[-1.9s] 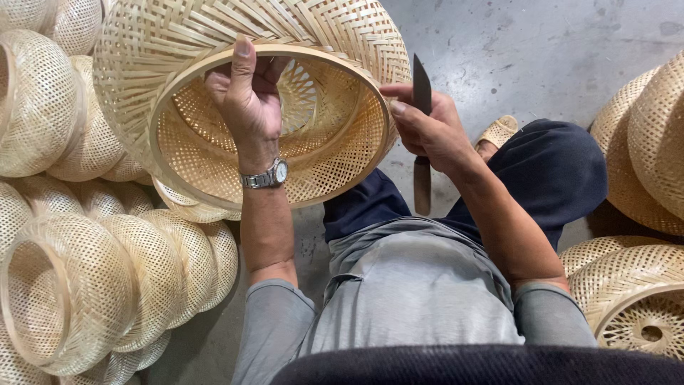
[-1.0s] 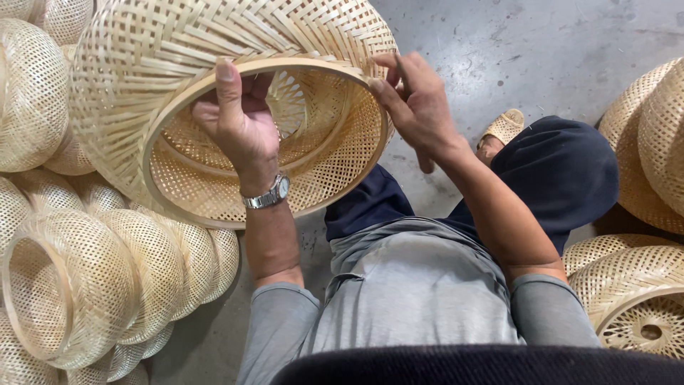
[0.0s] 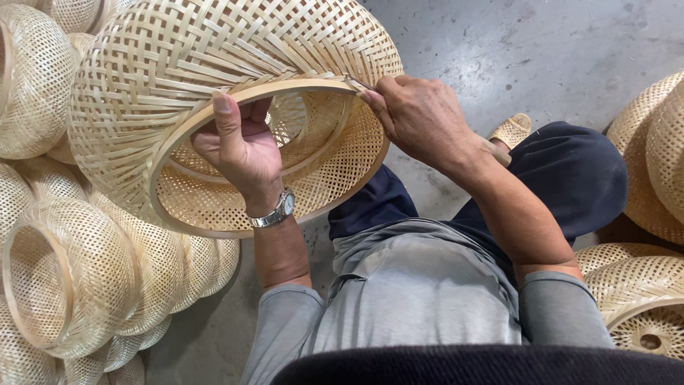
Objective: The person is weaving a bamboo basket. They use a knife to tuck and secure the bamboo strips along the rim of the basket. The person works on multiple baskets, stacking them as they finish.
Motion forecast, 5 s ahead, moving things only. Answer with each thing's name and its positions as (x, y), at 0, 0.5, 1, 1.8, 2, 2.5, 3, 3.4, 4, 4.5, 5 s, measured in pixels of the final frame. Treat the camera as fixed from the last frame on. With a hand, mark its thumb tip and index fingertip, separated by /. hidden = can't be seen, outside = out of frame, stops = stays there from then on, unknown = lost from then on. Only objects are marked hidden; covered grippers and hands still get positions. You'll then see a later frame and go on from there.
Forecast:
knife with wooden handle: (427, 120) (422, 113) (425, 96) (424, 95) (424, 98) (430, 100) (418, 104) (422, 99) (418, 98) (427, 99) (416, 105)
left hand: (216, 102)/(239, 104) (221, 99)/(242, 102) (224, 97)/(240, 93) (210, 98)/(229, 98) stops
right hand: (366, 94)/(388, 104) (368, 83)/(382, 99) (371, 63)/(388, 100) (361, 67)/(380, 96) (360, 72)/(377, 98) (367, 82)/(391, 98) (360, 73)/(378, 94) (363, 73)/(382, 104) (359, 82)/(383, 87) (361, 89)/(389, 94) (358, 72)/(377, 91)

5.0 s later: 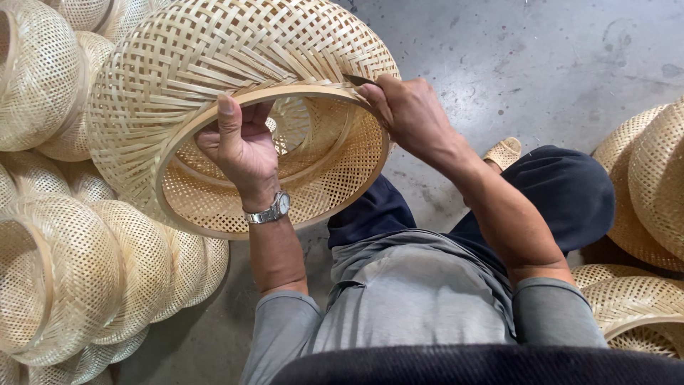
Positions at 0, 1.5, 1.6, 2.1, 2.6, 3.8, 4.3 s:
woven bamboo basket: (244, 113) (250, 108) (251, 108) (250, 107) (250, 112) stops
knife with wooden handle: (417, 120) (429, 137) (432, 137) (437, 134) (443, 134) (424, 109) (422, 96)
left hand: (222, 103)/(237, 102) (231, 98)/(244, 97) (232, 100)/(244, 96) (234, 99)/(243, 93) (232, 96)/(243, 94) (268, 90)/(273, 82) (285, 105)/(263, 82)
right hand: (364, 86)/(380, 104) (380, 113)/(395, 117) (382, 114)/(397, 117) (386, 112)/(402, 117) (393, 98)/(404, 107) (379, 96)/(391, 77) (380, 110)/(399, 63)

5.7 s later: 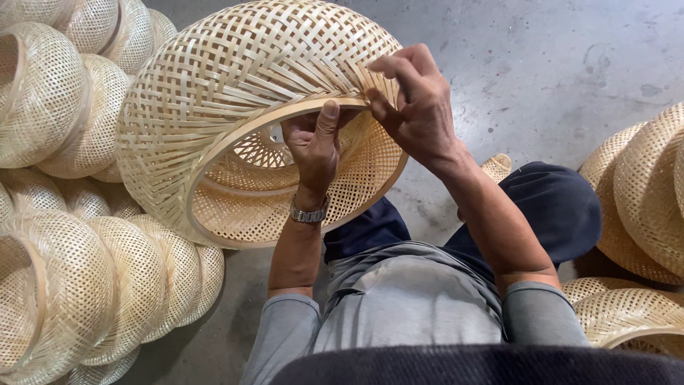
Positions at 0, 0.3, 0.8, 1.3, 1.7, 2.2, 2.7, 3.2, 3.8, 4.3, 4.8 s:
knife with wooden handle: (408, 96) (394, 94) (394, 95) (393, 95) (392, 94) (397, 105) (412, 120) (407, 120) (417, 136) (398, 147) (401, 149)
left hand: (330, 108)/(315, 88) (338, 106)/(326, 91) (340, 106)/(322, 84) (337, 106)/(321, 83) (340, 105)/(323, 84) (344, 108)/(332, 89) (331, 103)/(314, 83) (338, 106)/(326, 93) (325, 114)/(328, 106) (313, 103)/(291, 89) (316, 105)/(311, 95)
right hand: (366, 90)/(374, 68) (371, 84)/(365, 78) (380, 91)/(367, 75) (380, 92)/(368, 68) (376, 91)/(365, 70) (378, 98)/(362, 81) (386, 116)/(365, 87) (383, 124)/(370, 93) (353, 145)/(351, 91) (346, 159)/(346, 100) (340, 169)/(337, 96)

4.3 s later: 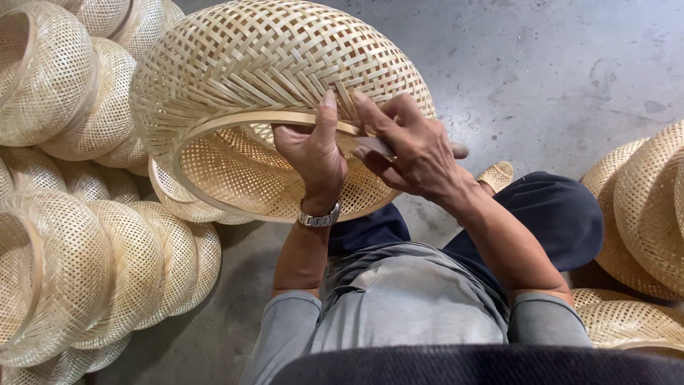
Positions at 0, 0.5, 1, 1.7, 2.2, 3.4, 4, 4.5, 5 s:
knife with wooden handle: (408, 147) (411, 149) (414, 134) (401, 85) (406, 83) (467, 133) (443, 144) (438, 131) (431, 122)
left hand: (327, 98)/(306, 83) (330, 100)/(325, 90) (325, 92)/(304, 75) (322, 95)/(322, 86) (329, 101)/(339, 94) (341, 97)/(347, 97) (343, 95)/(349, 89) (344, 96)/(347, 86) (341, 94)/(343, 80)
right hand: (355, 156)/(360, 97) (348, 165)/(352, 92) (387, 111)/(386, 69) (359, 97)/(394, 29) (360, 101)/(404, 31) (391, 114)/(419, 119) (384, 107)/(406, 118) (383, 98)/(403, 112) (379, 93)/(398, 111)

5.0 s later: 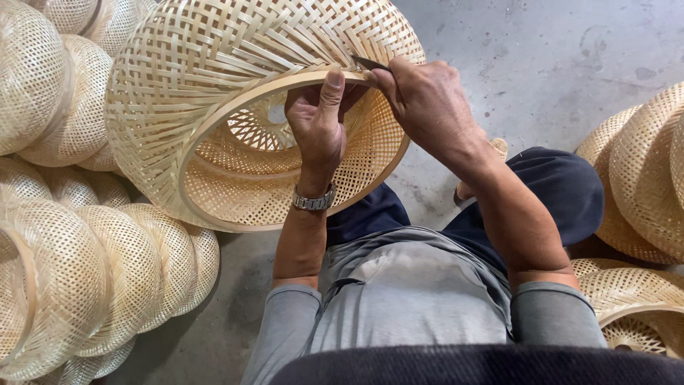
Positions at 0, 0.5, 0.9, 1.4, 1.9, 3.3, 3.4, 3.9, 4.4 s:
woven bamboo basket: (264, 103) (265, 106) (277, 101) (282, 96) (275, 93) (274, 95) (274, 95) (273, 95) (304, 82)
knife with wooden handle: (427, 103) (430, 81) (451, 81) (468, 78) (424, 111) (412, 117) (412, 121) (432, 71) (443, 37)
left hand: (332, 78)/(333, 63) (333, 81)/(339, 69) (331, 90)/(339, 79) (346, 73)/(336, 60) (326, 66)/(314, 59) (326, 72)/(324, 63) (327, 71)/(322, 59) (335, 74)/(329, 64) (251, 46)/(244, 36)
right hand: (372, 74)/(393, 93) (378, 66)/(385, 84) (381, 76)/(391, 93) (380, 81)/(395, 92) (390, 121)/(379, 87) (370, 122)/(352, 79) (366, 128)/(350, 83) (379, 72)/(398, 6) (388, 67)/outside

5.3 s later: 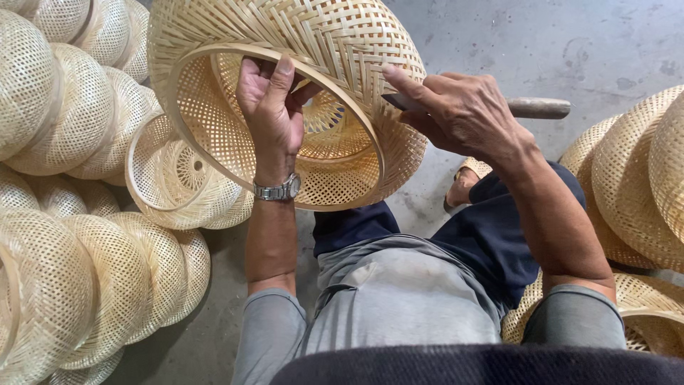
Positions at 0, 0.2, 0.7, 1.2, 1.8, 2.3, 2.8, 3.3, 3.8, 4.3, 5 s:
woven bamboo basket: (289, 92) (287, 92) (291, 95) (295, 97) (295, 99) (280, 100) (280, 103) (279, 104) (277, 107) (277, 107) (282, 100)
knife with wooden handle: (477, 106) (476, 104) (481, 103) (485, 102) (479, 104) (458, 82) (447, 109) (418, 112) (421, 106) (421, 104) (453, 90)
left hand: (283, 61)/(280, 53) (284, 61)/(279, 49) (283, 66)/(281, 57) (288, 69)/(286, 62) (293, 73)/(290, 62) (297, 80)/(286, 65) (309, 84)/(298, 71) (330, 97)/(332, 96) (332, 92)/(320, 74) (331, 91)/(322, 75) (329, 78)/(330, 69)
right hand: (400, 117)/(389, 70) (397, 115)/(377, 79) (407, 113)/(376, 103) (422, 100)/(414, 55) (403, 97)/(383, 85) (436, 78)/(448, 73) (387, 107)/(384, 59) (380, 108)/(384, 77) (380, 111)/(383, 81) (381, 112)/(381, 82) (415, 81)/(419, 64)

